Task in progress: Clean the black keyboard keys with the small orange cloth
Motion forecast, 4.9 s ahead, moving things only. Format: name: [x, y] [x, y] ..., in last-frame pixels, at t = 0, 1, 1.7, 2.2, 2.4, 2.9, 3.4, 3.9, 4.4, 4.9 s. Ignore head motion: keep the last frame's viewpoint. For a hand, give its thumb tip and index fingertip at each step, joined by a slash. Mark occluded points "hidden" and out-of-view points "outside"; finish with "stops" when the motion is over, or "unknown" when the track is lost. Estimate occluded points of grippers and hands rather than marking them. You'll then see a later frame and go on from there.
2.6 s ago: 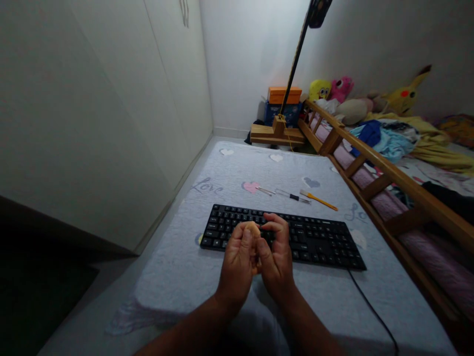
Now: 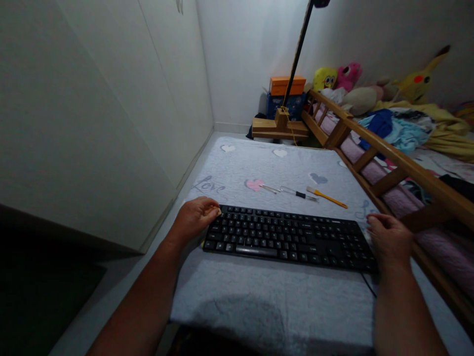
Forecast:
small orange cloth: [217, 212] [217, 209] [215, 208] [214, 208] [211, 203] [215, 206] [208, 202] [212, 205] stops
left hand: [221, 211]/[220, 211] [219, 210]/[220, 211] [217, 208]/[216, 209] [216, 205]/[215, 206] [215, 202]/[215, 203] [219, 207]/[219, 206] [215, 203]/[213, 202] [219, 205]/[217, 204] stops

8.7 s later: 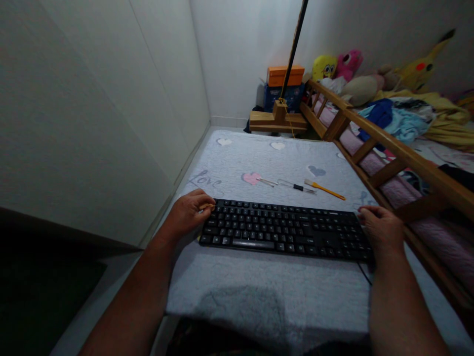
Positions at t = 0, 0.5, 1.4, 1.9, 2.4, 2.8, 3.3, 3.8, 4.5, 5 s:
small orange cloth: [207, 207] [214, 206] [205, 208] [214, 213] [219, 215] [207, 210] [206, 210] [206, 212] [208, 221] [212, 228]
left hand: [212, 208]/[214, 208] [220, 207]/[221, 207] [209, 209]/[211, 209] [219, 216]/[222, 217] [222, 216]/[224, 217] [211, 213]/[213, 214] [211, 213]/[212, 213] [212, 215]/[212, 216] [211, 221]/[214, 224] [216, 228]/[218, 232]

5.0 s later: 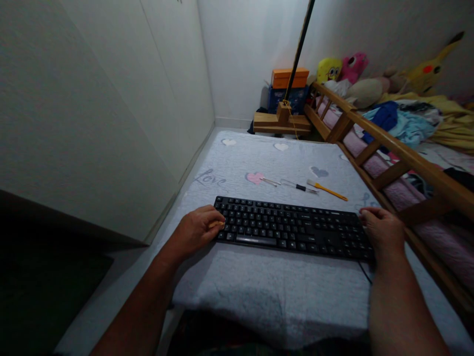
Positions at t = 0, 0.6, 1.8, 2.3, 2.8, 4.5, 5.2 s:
small orange cloth: [218, 223] [220, 218] [239, 195] [247, 199] [232, 197] [239, 200] [226, 195]
left hand: [221, 224]/[223, 228] [223, 217]/[225, 218] [243, 198]/[243, 197] [247, 200]/[248, 201] [236, 198]/[236, 200] [240, 200]/[241, 202] [231, 198]/[230, 200]

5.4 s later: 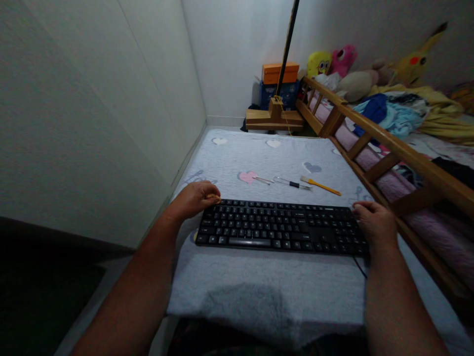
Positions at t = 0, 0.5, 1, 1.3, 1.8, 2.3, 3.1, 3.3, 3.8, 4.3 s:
small orange cloth: [214, 198] [208, 196] [202, 193] [205, 197] [202, 186] [208, 187] [229, 196] [232, 198] [227, 196] [235, 196]
left hand: [219, 200]/[218, 201] [215, 199]/[213, 198] [210, 198]/[208, 198] [213, 200]/[209, 201] [210, 190]/[205, 188] [217, 190]/[213, 188] [233, 195]/[238, 192] [234, 196]/[238, 195] [232, 199]/[233, 197] [239, 197]/[241, 199]

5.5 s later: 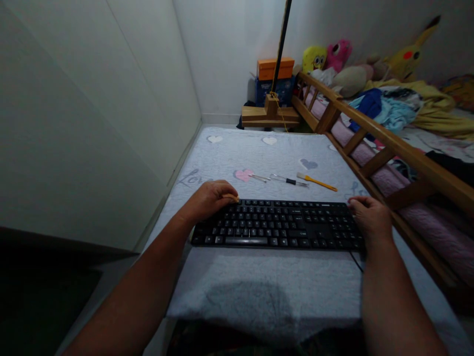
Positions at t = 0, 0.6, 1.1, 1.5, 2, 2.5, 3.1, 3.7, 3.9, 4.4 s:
small orange cloth: [232, 198] [221, 199] [206, 198] [216, 199] [200, 197] [198, 199] [256, 233] [275, 251] [278, 255] [273, 260]
left hand: [236, 200]/[237, 202] [225, 200]/[226, 204] [209, 199]/[210, 202] [219, 201]/[221, 204] [203, 199]/[205, 203] [206, 201]/[205, 198] [267, 238]/[259, 229] [282, 255]/[273, 242] [285, 264]/[281, 245] [276, 257]/[274, 241]
right hand: [350, 202]/[350, 201] [351, 203]/[350, 202] [350, 202]/[350, 201] [350, 203]/[349, 202] [351, 203]/[350, 202] [365, 195]/[365, 194] [269, 241]/[262, 218] [284, 241]/[285, 223] [288, 243]/[290, 242] [297, 250]/[290, 254]

